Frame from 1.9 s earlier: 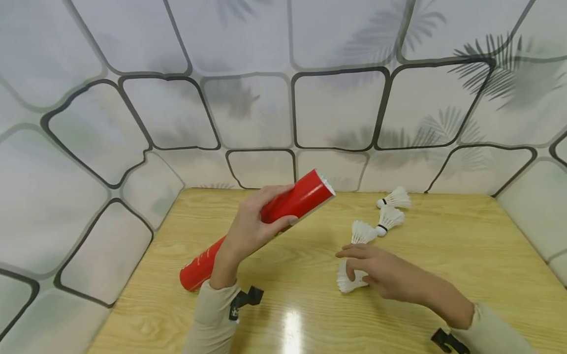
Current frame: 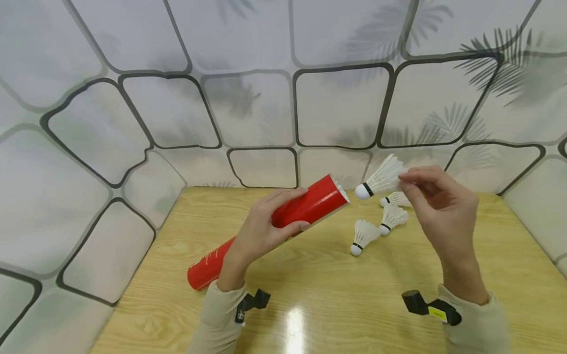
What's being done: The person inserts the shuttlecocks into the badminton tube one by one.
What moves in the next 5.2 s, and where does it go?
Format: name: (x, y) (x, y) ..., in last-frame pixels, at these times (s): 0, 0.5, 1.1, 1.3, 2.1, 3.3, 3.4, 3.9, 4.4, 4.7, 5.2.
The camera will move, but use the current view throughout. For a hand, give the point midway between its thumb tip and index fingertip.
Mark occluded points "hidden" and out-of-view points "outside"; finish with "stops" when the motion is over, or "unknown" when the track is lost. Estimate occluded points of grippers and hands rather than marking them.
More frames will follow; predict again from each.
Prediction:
white feather shuttlecock: (381, 179) (353, 186) (352, 188) (351, 189) (349, 198) hidden hidden hidden hidden hidden hidden
right hand: (402, 183) (369, 190) (360, 191) (358, 192) (350, 201) (366, 195) (364, 197) (362, 219) (356, 234) (354, 239) (357, 232)

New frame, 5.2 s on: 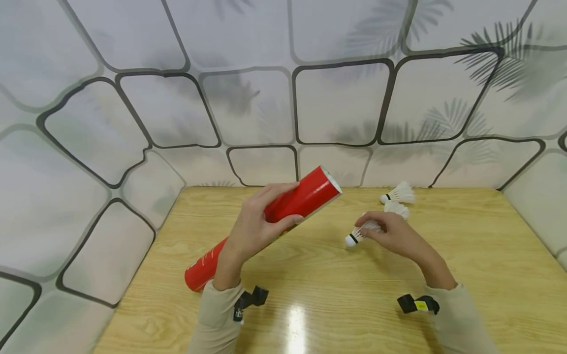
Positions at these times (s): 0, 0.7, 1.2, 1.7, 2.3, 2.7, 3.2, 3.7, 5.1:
red badminton tube: (263, 228) (268, 231) (273, 232) (276, 232) (277, 233) (277, 234) stops
white feather shuttlecock: (362, 232) (380, 202) (387, 186) (392, 179) (375, 184) (363, 189) (360, 189) (362, 191) (360, 198)
left hand: (300, 202) (306, 205) (312, 208) (317, 210) (319, 212) (320, 213) (324, 215) (326, 218) (328, 219)
right hand: (358, 230) (382, 206) (396, 193) (402, 186) (384, 190) (368, 195) (361, 200) stops

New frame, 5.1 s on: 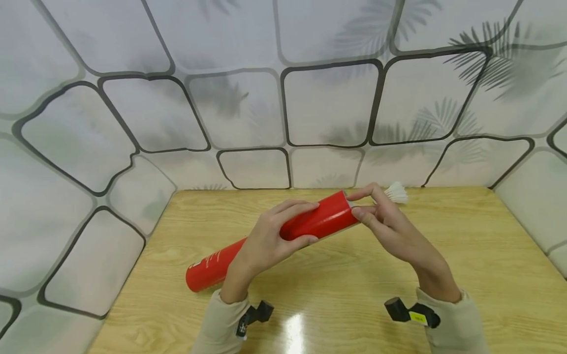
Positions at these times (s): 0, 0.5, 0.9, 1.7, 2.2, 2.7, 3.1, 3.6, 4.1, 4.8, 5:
red badminton tube: (272, 241) (262, 238) (260, 238) (259, 238) (259, 239) (260, 239) (261, 240) (265, 241) (267, 243) stops
white feather shuttlecock: (381, 224) (381, 224) (381, 224) (388, 219) (388, 226) (391, 218) (401, 203) (410, 199) (404, 203) (384, 207) (375, 207)
left hand: (319, 223) (305, 214) (304, 213) (302, 213) (303, 213) (305, 214) (306, 215) (310, 217) (313, 219) (317, 220) (318, 221)
right hand: (352, 205) (388, 188) (395, 190) (385, 216) (381, 222) (381, 213) (389, 200) (393, 194) (388, 196) (366, 203) (359, 206)

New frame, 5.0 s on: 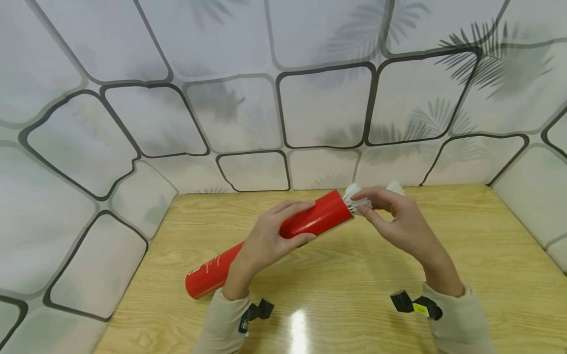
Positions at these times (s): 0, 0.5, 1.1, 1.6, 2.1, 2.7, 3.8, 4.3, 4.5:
white feather shuttlecock: (393, 189) (393, 189) (393, 189) (393, 189) (393, 189) (393, 189) (387, 195) (384, 203) (381, 206)
left hand: (315, 221) (320, 225) (321, 227) (323, 229) (323, 230) (316, 224) stops
right hand: (355, 205) (352, 206) (353, 207) (354, 207) (354, 208) (380, 184) (396, 191) (382, 202) (380, 202)

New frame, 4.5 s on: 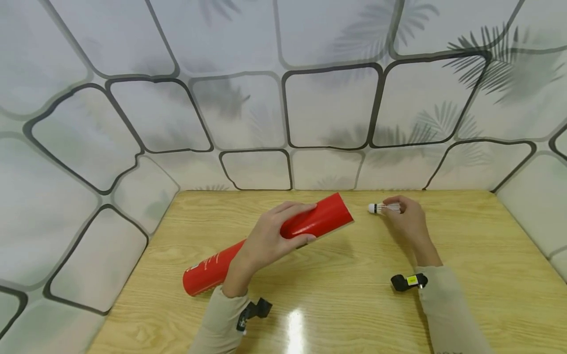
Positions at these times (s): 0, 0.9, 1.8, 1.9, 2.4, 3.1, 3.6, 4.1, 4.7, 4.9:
red badminton tube: (268, 244) (266, 244) (268, 244) (268, 244) (270, 244) (270, 245) (271, 246) (273, 247) (277, 249) (278, 250)
white feather shuttlecock: (384, 208) (385, 195) (361, 200) (358, 201) (352, 204) (350, 208) (350, 212) (352, 215) hidden hidden
left hand: (315, 223) (314, 221) (316, 222) (316, 222) (318, 224) (320, 226) (321, 228) (324, 232) (329, 234) (331, 236)
right hand: (383, 205) (386, 191) (366, 202) (362, 204) (353, 209) (354, 210) (352, 213) (354, 217) (359, 220) (369, 215)

